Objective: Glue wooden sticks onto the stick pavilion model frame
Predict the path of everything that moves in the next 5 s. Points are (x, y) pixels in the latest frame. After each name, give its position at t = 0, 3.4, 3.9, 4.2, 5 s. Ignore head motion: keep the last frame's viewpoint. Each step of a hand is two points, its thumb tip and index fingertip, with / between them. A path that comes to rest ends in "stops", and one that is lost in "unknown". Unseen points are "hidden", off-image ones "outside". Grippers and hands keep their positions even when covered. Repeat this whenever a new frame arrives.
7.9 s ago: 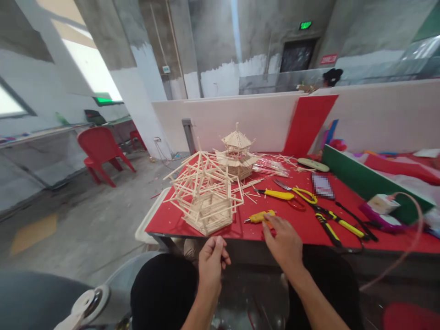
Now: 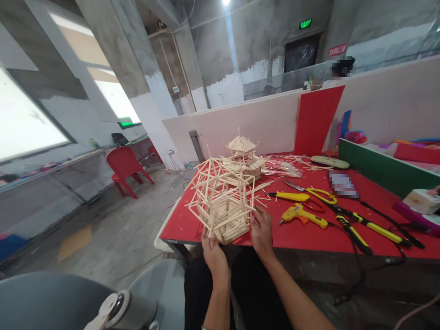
open wooden stick pavilion frame: (222, 200) (207, 196) stops
left hand: (211, 232)/(211, 225) (192, 230)/(195, 228) (192, 234)/(198, 231) (202, 229)/(207, 230) (214, 228)/(219, 230)
right hand: (252, 217)/(249, 208) (237, 202)/(236, 194) (256, 192)/(254, 194) (253, 191)/(252, 193) (249, 184)/(248, 183)

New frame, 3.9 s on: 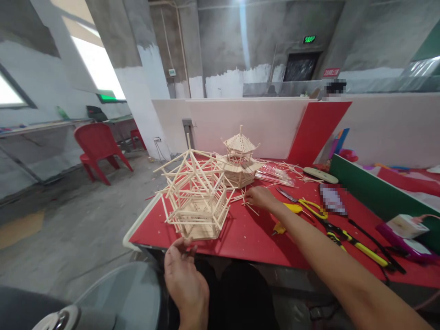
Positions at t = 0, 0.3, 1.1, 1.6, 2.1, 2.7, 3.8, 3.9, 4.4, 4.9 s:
long wooden stick: (238, 197) (237, 197) (239, 189) (216, 266) (178, 292) (180, 280) stops
left hand: (174, 247)/(181, 242) (187, 241)/(193, 241) (203, 241)/(208, 243) (216, 287)/(224, 283) (184, 264)/(191, 260) (186, 256)/(192, 252) (188, 247)/(193, 241) stops
right hand: (250, 199)/(247, 200) (247, 197)/(245, 199) (247, 190)/(244, 188) (211, 260)/(214, 257) (183, 249)/(180, 257) (189, 236)/(185, 240) (186, 236)/(182, 238) stops

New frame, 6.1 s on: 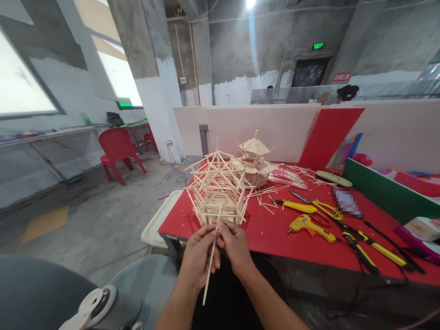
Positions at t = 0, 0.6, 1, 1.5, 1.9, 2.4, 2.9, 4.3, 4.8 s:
long wooden stick: (212, 258) (211, 258) (212, 257) (212, 257) (211, 257) (211, 257) (211, 257) (213, 258) (256, 267)
left hand: (220, 230)/(220, 228) (219, 230)/(220, 227) (220, 230)/(220, 228) (220, 229)/(220, 227) (219, 230)/(220, 228) (219, 230)/(219, 227) (219, 230)/(220, 227) (220, 232)/(221, 228) (267, 240)/(265, 241)
right hand: (218, 221)/(211, 225) (217, 221)/(211, 224) (217, 221)/(210, 224) (217, 221)/(211, 225) (217, 222)/(211, 224) (217, 222)/(211, 225) (217, 222)/(210, 225) (227, 228)/(219, 228) (291, 237)/(283, 234)

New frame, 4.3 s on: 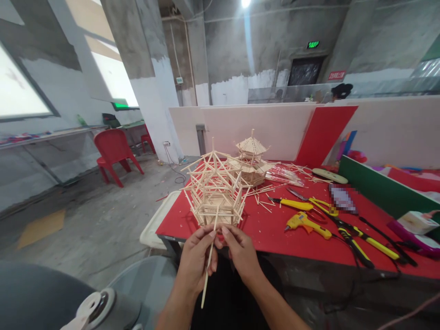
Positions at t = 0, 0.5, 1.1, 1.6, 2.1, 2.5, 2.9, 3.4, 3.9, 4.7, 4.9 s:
long wooden stick: (210, 258) (251, 265) (254, 211) (256, 215) (256, 221) stops
short wooden stick: hidden hidden (273, 196) (272, 197) (261, 221) (260, 224) (251, 224) (243, 218) stops
left hand: (217, 231)/(218, 227) (264, 238)/(262, 239) (257, 214)/(256, 214) (262, 213)/(265, 216) (266, 216)/(261, 220) (266, 225)/(263, 228) (254, 222)/(253, 227) (241, 219)/(242, 228) (242, 217)/(243, 218) stops
right hand: (223, 228)/(216, 228) (287, 234)/(280, 232) (275, 205)/(274, 206) (274, 208)/(274, 211) (275, 217)/(273, 222) (268, 226)/(262, 229) (263, 239)/(258, 230) (253, 231)/(249, 224) (253, 230)/(249, 225) (250, 226)/(248, 219) (248, 223)/(247, 220)

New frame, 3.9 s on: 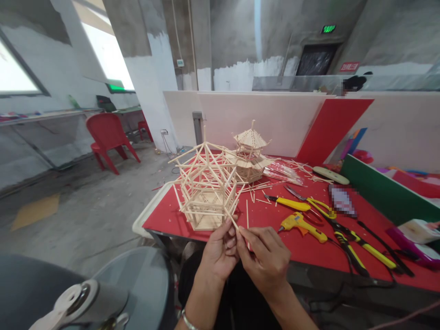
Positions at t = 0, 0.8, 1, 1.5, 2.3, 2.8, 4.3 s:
right hand: (242, 236)/(239, 231) (240, 230)/(239, 223) (238, 227)/(237, 224) stops

